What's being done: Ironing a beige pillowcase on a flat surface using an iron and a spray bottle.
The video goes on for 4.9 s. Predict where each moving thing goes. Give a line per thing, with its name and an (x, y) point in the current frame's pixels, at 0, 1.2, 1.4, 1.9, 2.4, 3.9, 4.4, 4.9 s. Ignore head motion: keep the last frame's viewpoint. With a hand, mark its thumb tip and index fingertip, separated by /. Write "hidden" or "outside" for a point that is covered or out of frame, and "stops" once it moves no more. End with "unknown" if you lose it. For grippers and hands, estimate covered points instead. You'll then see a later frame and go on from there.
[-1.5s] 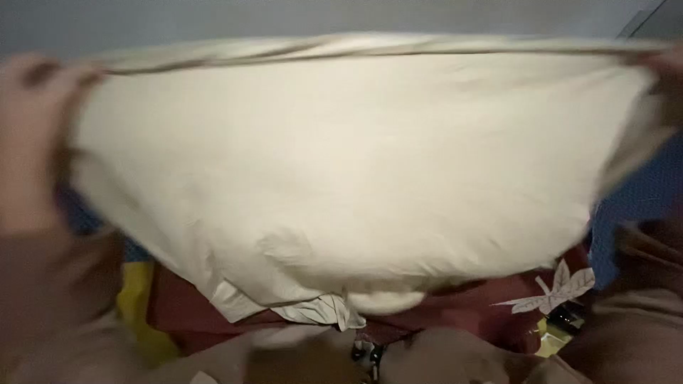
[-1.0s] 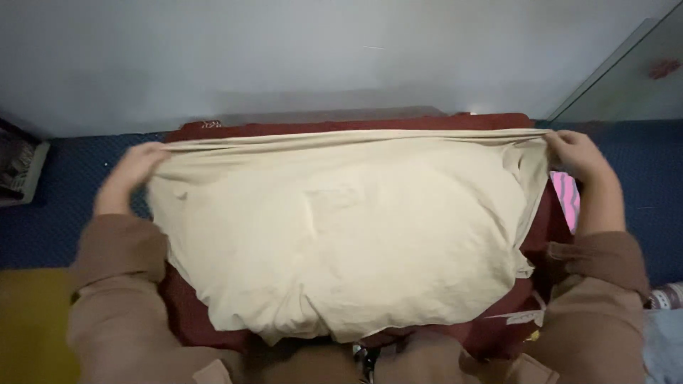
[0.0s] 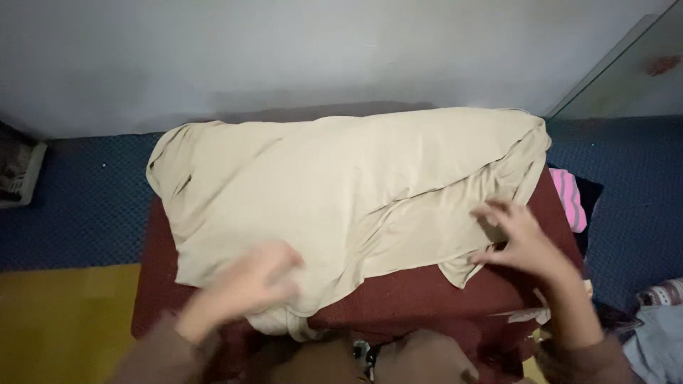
beige pillowcase: (336, 203) (385, 183) (376, 185) (388, 204) (393, 217) (347, 220) (345, 203) (344, 188)
left hand: (293, 265)/(290, 244) (258, 258)/(267, 243) (321, 290)/(321, 283) (285, 322)/(288, 312) (240, 217)/(231, 205) (109, 201)/(101, 178) unknown
right hand: (479, 239)/(482, 205) (590, 188)/(593, 157) (487, 237)/(485, 197) (566, 233)/(560, 216) (447, 206)/(441, 200) (422, 142)/(421, 128) unknown

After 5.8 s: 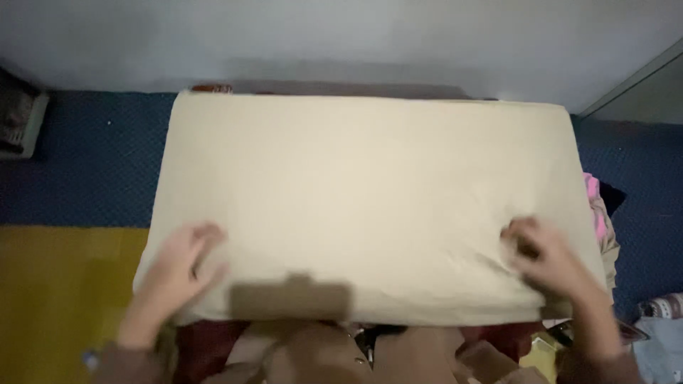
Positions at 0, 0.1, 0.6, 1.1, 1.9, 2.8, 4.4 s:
beige pillowcase: (368, 203) (375, 206) (373, 204) (375, 204) (372, 207) (370, 208) (382, 212)
clear spray bottle with blue nozzle: (92, 359) (92, 359) (92, 359) (92, 359) (92, 359) hidden (71, 361)
left hand: (224, 259)/(219, 227) (241, 309)/(236, 268) (196, 315)/(199, 306) (159, 299)/(146, 291) (133, 298)/(135, 300) (115, 344)/(95, 338) (55, 350)/(35, 353)
right hand: (506, 250)/(509, 234) (488, 304)/(495, 274) (532, 313)/(534, 301) (558, 289)/(561, 287) (649, 287)/(652, 287) (492, 107)/(493, 104) (622, 341)/(643, 344)

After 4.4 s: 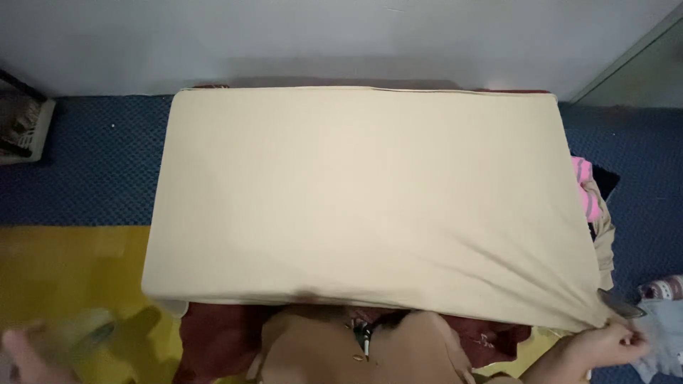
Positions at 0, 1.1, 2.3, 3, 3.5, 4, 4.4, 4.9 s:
beige pillowcase: (368, 201) (354, 192) stops
clear spray bottle with blue nozzle: (62, 341) (226, 299) (412, 242) (544, 155) (376, 273) (74, 308) (105, 334) (94, 355)
black iron with white cord: (617, 307) (620, 315) (639, 316) (658, 310) (618, 360) outside (316, 283) (239, 240)
left hand: (45, 330)/(26, 333) (241, 287)/(224, 270) (442, 240)/(430, 228) (569, 152)/(555, 136) (391, 293)/(392, 266) (86, 287)/(53, 291) (112, 310)/(75, 318) (114, 333)/(58, 357)
right hand: (611, 325)/(630, 326) (562, 309)/(591, 327) (561, 311)/(568, 312) (566, 310)/(577, 320) (581, 341)/(595, 342) outside (399, 260)/(402, 267) (227, 228)/(219, 224)

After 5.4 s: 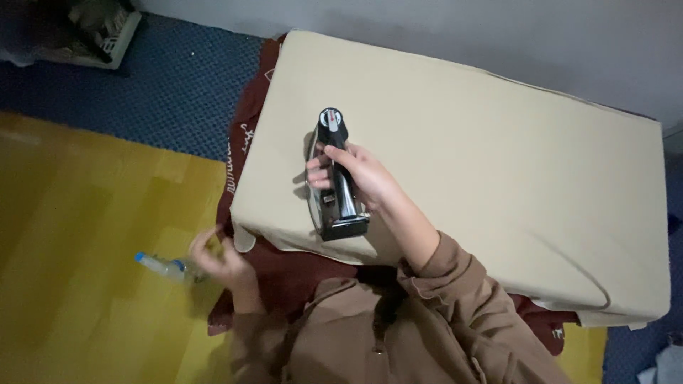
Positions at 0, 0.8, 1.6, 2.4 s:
black iron with white cord: (336, 179) (311, 178) (300, 177) (311, 175)
left hand: (221, 242)/(201, 237) (244, 176)/(240, 168) (245, 181)/(245, 172) (248, 181)/(242, 174)
right hand: (328, 152)/(318, 151) (297, 172)/(321, 131) (281, 178)/(305, 123) (296, 171)/(321, 119)

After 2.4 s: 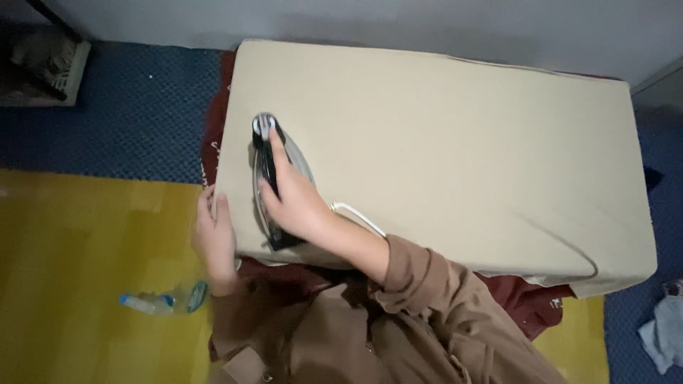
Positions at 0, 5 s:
beige pillowcase: (432, 165) (448, 168)
black iron with white cord: (280, 183) (344, 107)
right hand: (263, 181)/(282, 124) (331, 95)/(347, 43)

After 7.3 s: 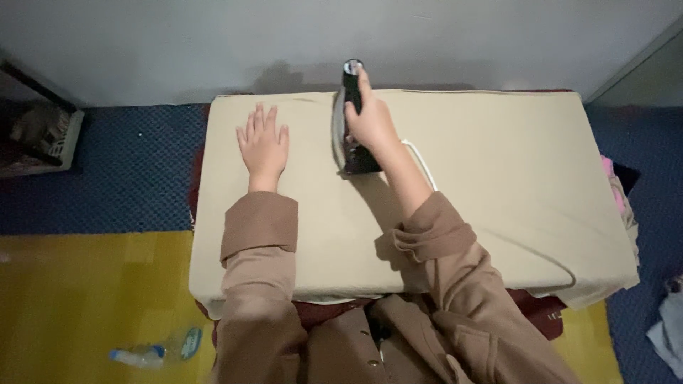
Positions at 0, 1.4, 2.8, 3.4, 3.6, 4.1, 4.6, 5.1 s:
black iron with white cord: (357, 123) (408, 123) (503, 130) (496, 161) (410, 172) (347, 139) (352, 139) (363, 149)
left hand: (284, 129)/(272, 108) (318, 139)/(306, 115) (307, 134)/(302, 113) (266, 129)/(253, 112) (267, 132)/(253, 113) (283, 135)/(276, 116) (294, 139)/(270, 117) (291, 140)/(268, 117)
right hand: (346, 113)/(357, 71) (402, 112)/(417, 70) (515, 109)/(542, 75) (501, 138)/(523, 109) (414, 158)/(429, 115) (339, 124)/(347, 85) (345, 126)/(354, 87) (358, 138)/(369, 98)

